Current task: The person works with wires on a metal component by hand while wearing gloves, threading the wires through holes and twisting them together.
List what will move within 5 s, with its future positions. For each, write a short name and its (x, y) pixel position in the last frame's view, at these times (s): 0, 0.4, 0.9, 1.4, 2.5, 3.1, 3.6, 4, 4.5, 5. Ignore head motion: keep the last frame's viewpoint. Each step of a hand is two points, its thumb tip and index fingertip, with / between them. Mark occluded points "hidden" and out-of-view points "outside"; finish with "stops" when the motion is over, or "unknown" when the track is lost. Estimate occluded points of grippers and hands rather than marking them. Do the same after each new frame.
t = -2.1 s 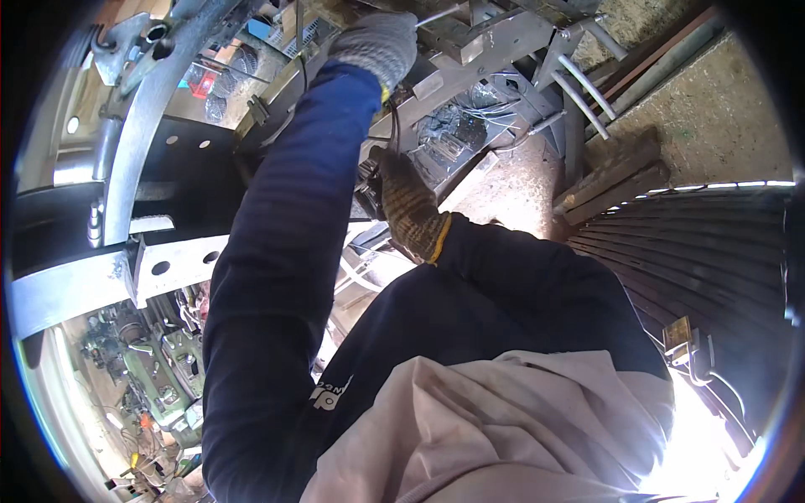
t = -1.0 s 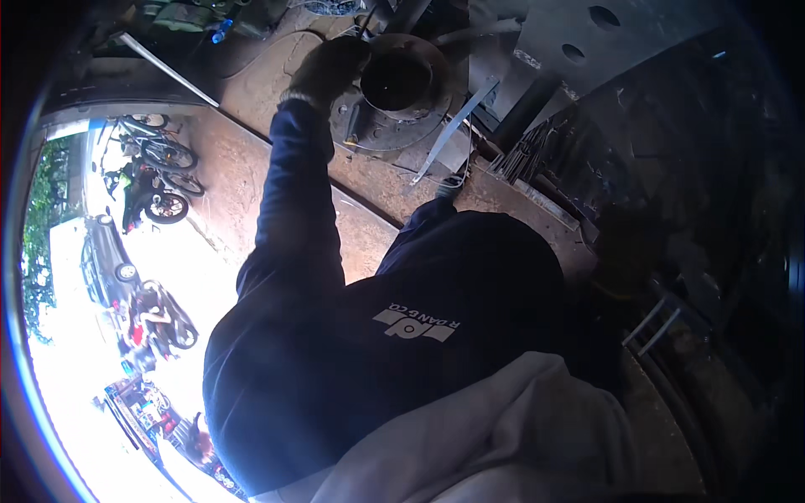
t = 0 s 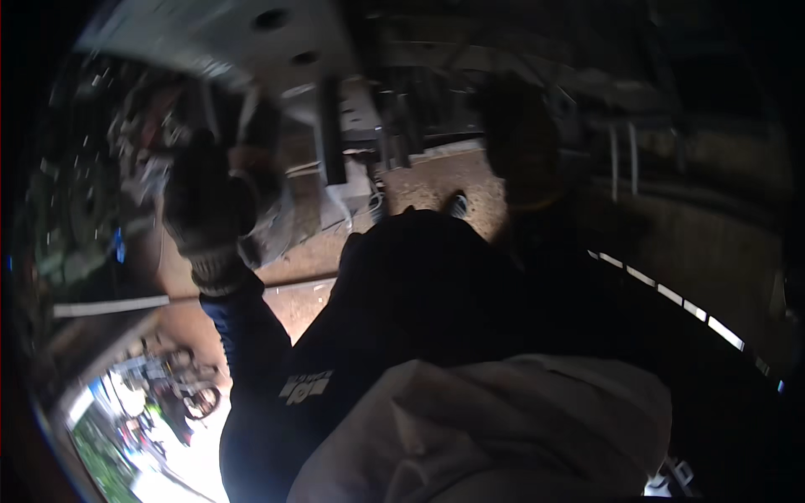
thin metal rod: hidden (558, 77) (556, 76) (551, 71) (529, 82) (569, 116) (558, 122) (555, 121) (561, 120) (560, 115)
left hand: (217, 157)/(215, 135) (485, 39)/(489, 21) (481, 39)/(476, 30) (483, 32)/(473, 22) (532, 115)/(527, 91) (549, 162)/(551, 123) (516, 175)/(511, 161) (517, 176)/(514, 157) (523, 186)/(521, 164) (510, 181)/(515, 159)
right hand: (494, 97)/(512, 74) (528, 87)/(509, 74) (532, 95)/(508, 77) (548, 82)/(510, 69) (477, 137)/(482, 108) (564, 136)/(545, 129) (555, 131)/(528, 121) (564, 117)/(537, 108) (564, 120)/(545, 115) (577, 101)/(535, 86)

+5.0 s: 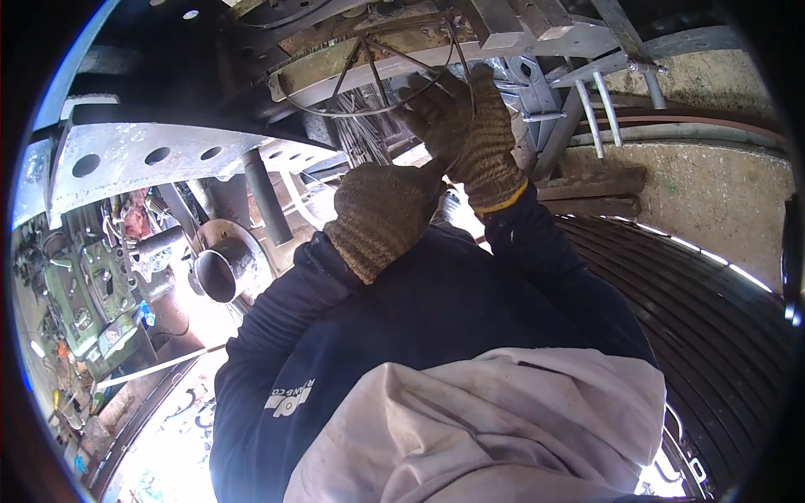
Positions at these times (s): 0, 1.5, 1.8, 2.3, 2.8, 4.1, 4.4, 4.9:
thin metal rod: (472, 98) (450, 71) (447, 69) (450, 61) (445, 65) (446, 74) stops
left hand: (437, 191)/(440, 163) (409, 122)/(414, 105) (387, 123)/(389, 103) (419, 107)/(412, 90) (419, 111)/(416, 82) (411, 113)/(386, 111) (410, 113)/(374, 121) (410, 115)/(385, 115)
right hand: (487, 73)/(436, 77) (460, 75)/(405, 80) (447, 81)/(403, 83) (452, 68)/(406, 77) (420, 79)/(390, 93) (417, 108)/(398, 116) (415, 100)/(399, 118) (409, 109)/(396, 110)

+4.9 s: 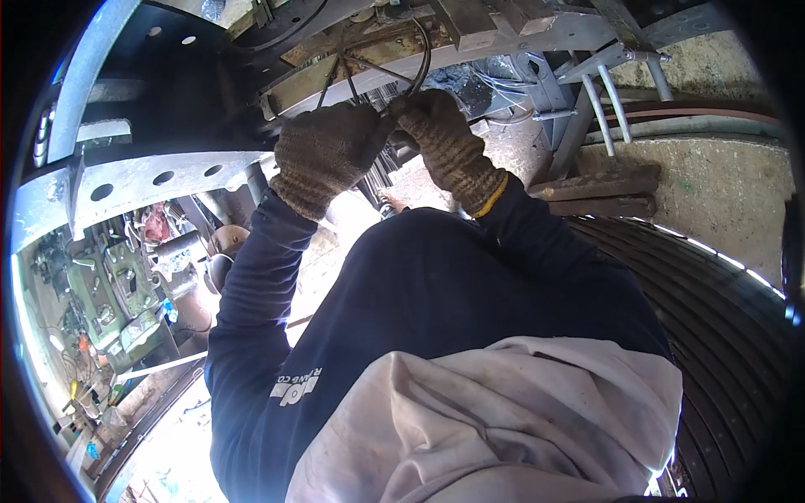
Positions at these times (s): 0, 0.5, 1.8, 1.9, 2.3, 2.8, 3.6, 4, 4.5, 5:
thin metal rod: (421, 78) (419, 75) (422, 68) (420, 68) (425, 58) (419, 57) (413, 100) (449, 80) (430, 72) (431, 62)
left hand: (390, 125)/(368, 127) (376, 121)/(366, 116) (402, 112)/(397, 101) (403, 110)/(397, 95) (414, 100)/(400, 85) (408, 99)/(395, 78) (363, 121)/(334, 68) (409, 152)/(414, 114) (372, 123)/(377, 108) (398, 114)/(389, 104)
right hand: (393, 119)/(383, 120) (376, 101)/(366, 97) (388, 98)/(383, 99) (390, 110)/(384, 102) (406, 95)/(396, 76) (397, 93)/(393, 76) (419, 120)/(409, 109) (443, 95)/(424, 85) (409, 94)/(401, 93) (414, 90)/(410, 83)

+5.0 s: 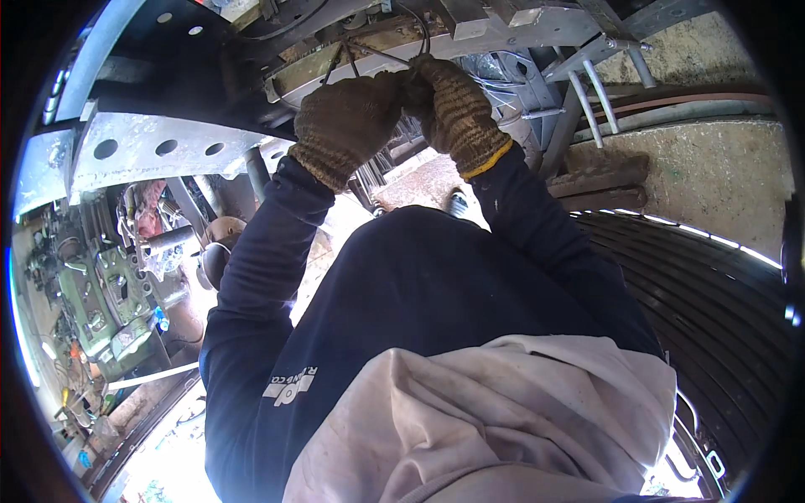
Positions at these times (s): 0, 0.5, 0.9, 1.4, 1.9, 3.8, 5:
thin metal rod: (426, 50) (420, 58) (419, 58) (419, 58) (419, 53) (379, 41) (192, 241)
left hand: (396, 96)/(387, 89) (384, 103)/(366, 105) (375, 98)/(360, 99) (370, 103)/(360, 102) (407, 91)/(391, 81) (280, 106)/(305, 115) (206, 322)/(204, 279)
right hand: (410, 78)/(406, 72) (404, 77)/(399, 77) (394, 80)/(378, 82) (396, 74)/(377, 79) (408, 75)/(390, 75) (464, 57)/(444, 43) (224, 149)/(232, 177)

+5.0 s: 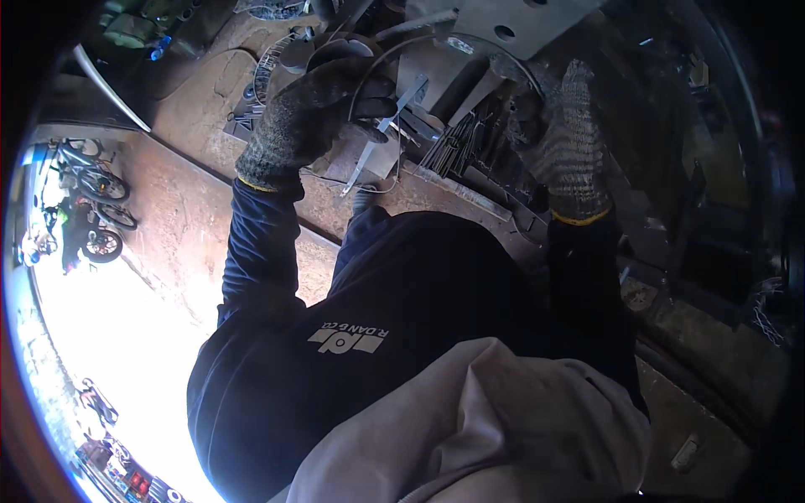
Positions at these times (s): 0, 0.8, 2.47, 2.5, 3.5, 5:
thin metal rod: (447, 35) (284, 36) hidden hidden hidden hidden
thin metal rod: hidden hidden hidden hidden (324, 69) (596, 206)
left hand: (334, 73)/(375, 54) (252, 103)/(271, 97) (335, 1)/outside outside (318, 96)/(309, 94) (606, 224)/(595, 227)
right hand: (564, 72)/(514, 70) (369, 54)/(383, 46) (417, 138)/(424, 132) (415, 131)/(421, 127) (386, 111)/(395, 111) (550, 257)/(547, 238)

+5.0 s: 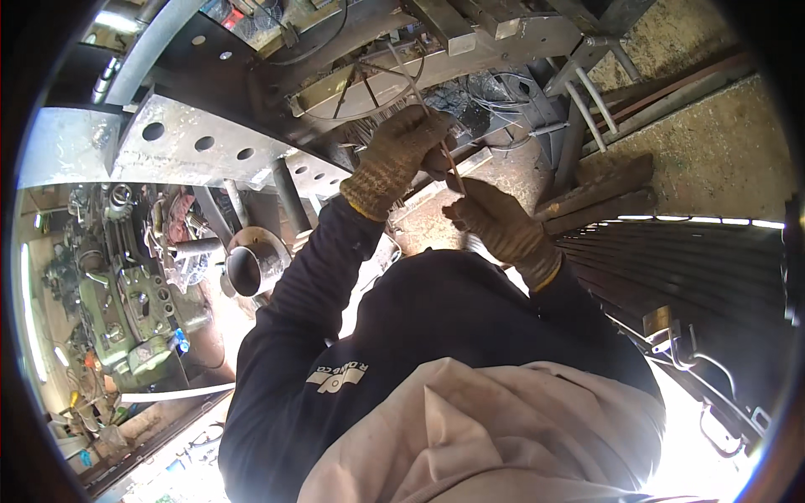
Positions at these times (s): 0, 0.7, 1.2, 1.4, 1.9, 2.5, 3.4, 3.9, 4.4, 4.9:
thin metal rod: (429, 116) (453, 82) (448, 82) (445, 79) (428, 82) (433, 73) (433, 68) (427, 57) (429, 61) (418, 76)
left hand: (444, 118)/(453, 126) (342, 62)/(326, 64) (337, 65)/(328, 71) (337, 65)/(329, 70) (346, 69)/(337, 70) (347, 73)/(341, 73) (350, 77)/(343, 82) (343, 75)/(337, 84) (334, 68)/(328, 65) (395, 123)/(388, 123)
right hand: (461, 195)/(454, 177) (473, 132)/(475, 114) (472, 127)/(471, 118) (473, 120)/(465, 116) (413, 124)/(401, 123) (428, 101)/(419, 103) (420, 80)/(402, 82) (424, 68)/(408, 72) (420, 77)/(412, 85) (411, 160)/(415, 123)

